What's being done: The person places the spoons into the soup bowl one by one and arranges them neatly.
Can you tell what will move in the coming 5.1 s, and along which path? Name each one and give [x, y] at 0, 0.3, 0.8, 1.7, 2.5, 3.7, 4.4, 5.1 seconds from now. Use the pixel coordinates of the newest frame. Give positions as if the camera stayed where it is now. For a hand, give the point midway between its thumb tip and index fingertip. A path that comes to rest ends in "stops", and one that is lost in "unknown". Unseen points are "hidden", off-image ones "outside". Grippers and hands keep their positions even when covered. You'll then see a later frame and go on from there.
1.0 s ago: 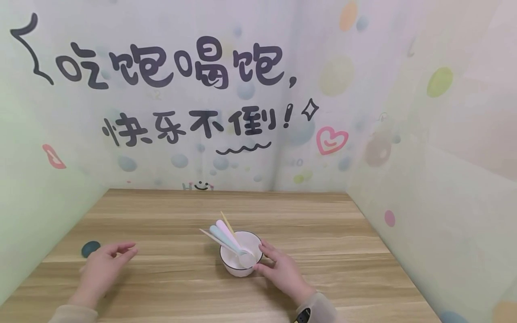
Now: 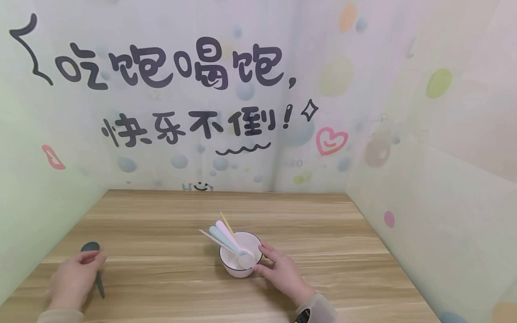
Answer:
dark teal spoon: [95, 264] [95, 264] [94, 265] [126, 254] [147, 250] [149, 251] [149, 250] [155, 243]
left hand: [103, 249] [99, 253] [98, 262] [126, 258] [145, 254] [143, 260] [142, 260] [145, 252]

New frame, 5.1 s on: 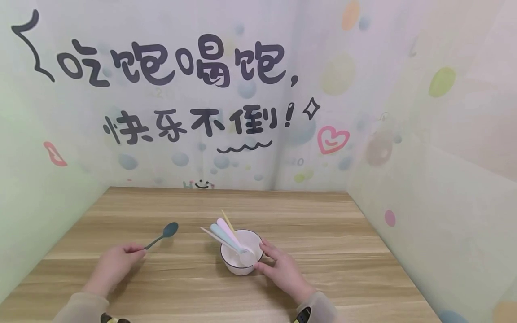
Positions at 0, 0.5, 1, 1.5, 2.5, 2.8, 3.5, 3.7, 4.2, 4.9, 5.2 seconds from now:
dark teal spoon: [157, 240] [164, 236] [178, 234] [192, 238] [212, 247] [218, 249] [229, 252] stops
left hand: [146, 249] [154, 243] [167, 242] [180, 245] [198, 249] [205, 250] [217, 251] [218, 251] [219, 250] stops

